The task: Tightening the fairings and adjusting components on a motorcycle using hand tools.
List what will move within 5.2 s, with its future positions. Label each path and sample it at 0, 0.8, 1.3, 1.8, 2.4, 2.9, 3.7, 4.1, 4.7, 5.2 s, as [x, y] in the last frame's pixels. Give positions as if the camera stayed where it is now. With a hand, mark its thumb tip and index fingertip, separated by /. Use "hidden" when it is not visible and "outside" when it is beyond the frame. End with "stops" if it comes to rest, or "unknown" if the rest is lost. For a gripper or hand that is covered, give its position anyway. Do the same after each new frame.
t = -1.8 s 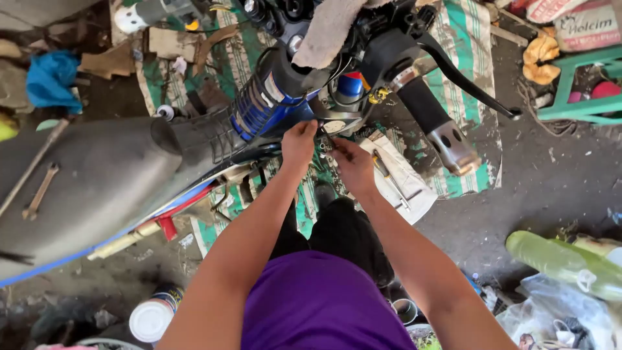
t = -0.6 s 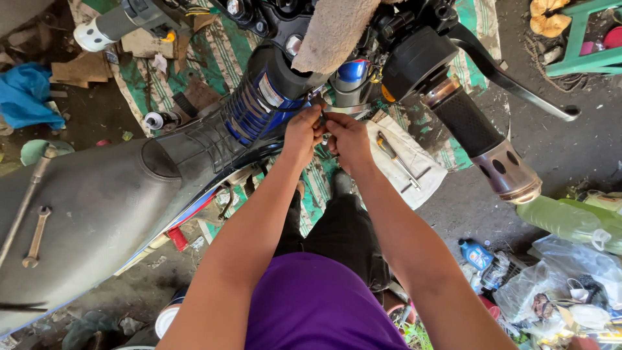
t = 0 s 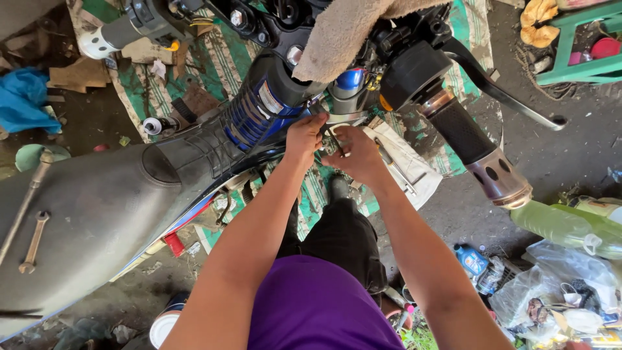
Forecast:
left hand: [324, 116]/[327, 118] [323, 113]/[330, 119] [326, 114]/[332, 119] [327, 115]/[327, 124] [321, 117]/[322, 124] [325, 115]/[321, 130] [331, 113]/[324, 130] [331, 114]/[327, 127] [330, 116]/[326, 128] [334, 115]/[323, 132]
right hand: [326, 159]/[337, 132] [345, 140]/[341, 137] [347, 142]/[335, 142] [342, 148]/[348, 143] [338, 161]/[347, 140] [347, 143]/[348, 142] [349, 142]/[340, 150] [344, 150]/[333, 165] [348, 142]/[340, 151] [347, 147]/[341, 158]

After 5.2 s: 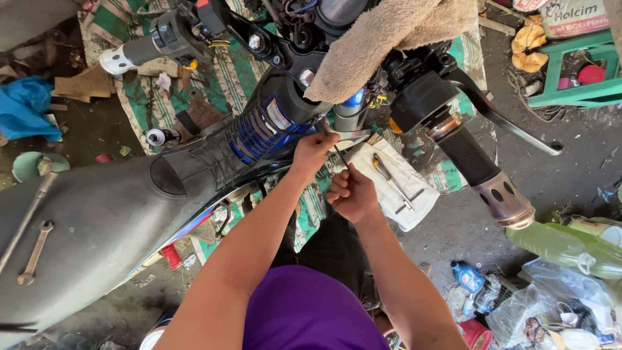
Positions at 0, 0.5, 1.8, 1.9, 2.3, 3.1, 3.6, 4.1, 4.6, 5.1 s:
left hand: [338, 134]/[327, 150] [333, 129]/[326, 149] [335, 138]/[323, 157] [330, 139]/[327, 154] [332, 134]/[332, 147] [308, 127]/[320, 133] [327, 136]/[332, 148] [333, 138]/[335, 152] [339, 143]/[340, 153] [333, 141]/[334, 144]
right hand: [351, 164]/[344, 176] [353, 161]/[347, 171] [358, 157]/[341, 169] [345, 169]/[351, 165] [351, 166]/[337, 177] [336, 166]/[354, 155] [349, 160]/[339, 173] [359, 155]/[344, 164] [352, 163]/[333, 179] [343, 167]/[342, 173]

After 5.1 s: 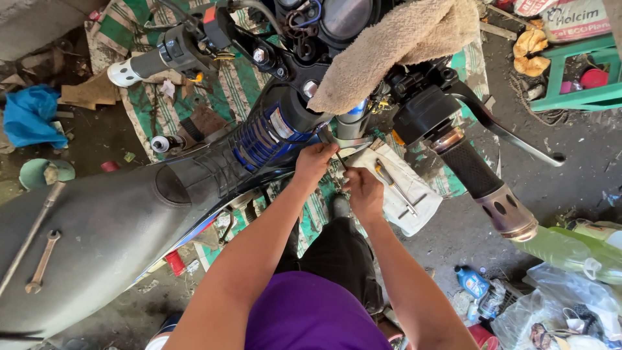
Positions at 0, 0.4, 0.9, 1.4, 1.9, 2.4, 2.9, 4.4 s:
L-shaped hex key: [343, 163] [342, 163] [343, 163] [339, 164] [345, 207] [320, 218] [264, 257] [250, 250]
left hand: [336, 146]/[337, 148] [333, 141]/[335, 148] [334, 140]/[335, 147] [328, 147]/[330, 151] [293, 207]/[292, 194] [256, 265]/[254, 251] [209, 264]/[215, 253] [239, 220]/[246, 220]
right hand: [347, 171]/[345, 177] [341, 174]/[353, 171] [344, 172]/[336, 179] [340, 169]/[335, 171] [348, 214]/[344, 216] [327, 234]/[326, 235] [274, 274]/[277, 273] [253, 281]/[261, 268]

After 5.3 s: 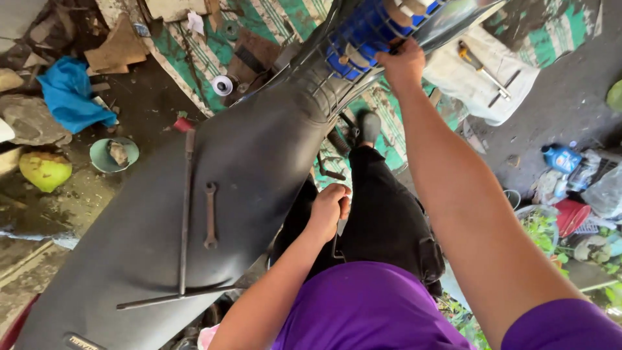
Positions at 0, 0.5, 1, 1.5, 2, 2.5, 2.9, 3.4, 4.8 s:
L-shaped hex key: [336, 238] [320, 241] [322, 240] [327, 229] [326, 239] [330, 236] [348, 172] hidden [335, 76]
left hand: [342, 193]/[347, 196] [334, 197]/[340, 201] [343, 188]/[349, 195] [352, 176]/[356, 182] [341, 191]/[345, 194] [344, 189]/[347, 192] [365, 108]/[364, 120] [337, 76]/[340, 84] [327, 50]/[328, 40]
right hand: [378, 56]/[389, 46] [385, 54]/[399, 45] [385, 50]/[401, 41] [374, 58]/[392, 59] [386, 42]/[392, 41] [386, 37]/[395, 39] [390, 63]/[394, 72] [331, 93]/[323, 90] [327, 82]/[326, 83]

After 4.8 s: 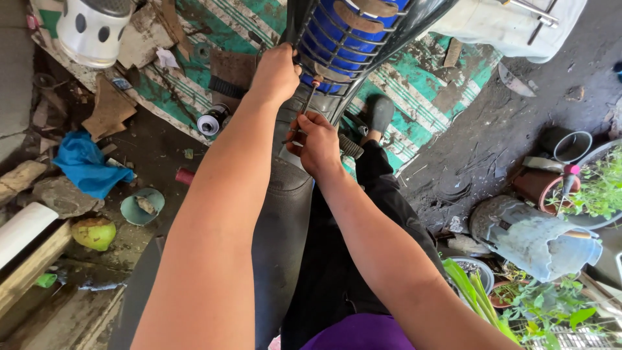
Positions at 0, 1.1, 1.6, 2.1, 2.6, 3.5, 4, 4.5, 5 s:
L-shaped hex key: [307, 105] [309, 95] [309, 93] [313, 94] [311, 101] [312, 94] stops
left hand: [296, 66]/[293, 53] [298, 51]/[303, 53] [297, 49]/[297, 60] [303, 50]/[298, 65] [299, 50]/[297, 65] [296, 52]/[293, 66] stops
right hand: [300, 115]/[299, 117] [308, 97]/[304, 104] [301, 91]/[298, 99] [314, 97]/[302, 93] [316, 89]/[305, 102] [309, 93]/[309, 98] [314, 92]/[310, 93] [307, 94]/[304, 95] [313, 95]/[309, 96]

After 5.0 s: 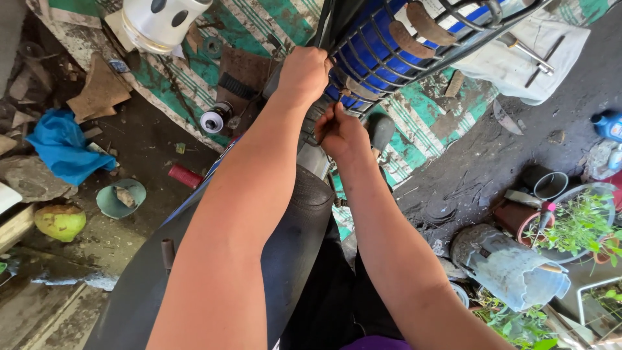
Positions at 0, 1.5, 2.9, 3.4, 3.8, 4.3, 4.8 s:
L-shaped hex key: [337, 103] [340, 102] [331, 110] [327, 112] [320, 112] [319, 112] [328, 113]
left hand: [327, 59]/[321, 72] [326, 57]/[319, 70] [345, 134]/[316, 146] [326, 133]/[304, 149] [313, 138]/[294, 149] [315, 139]/[290, 141] [325, 137]/[299, 139]
right hand: [339, 104]/[335, 105] [340, 101]/[338, 99] [332, 93]/[331, 100] [432, 42]/[363, 59] [481, 50]/[452, 57] outside/[481, 11] [399, 102]/[394, 103]

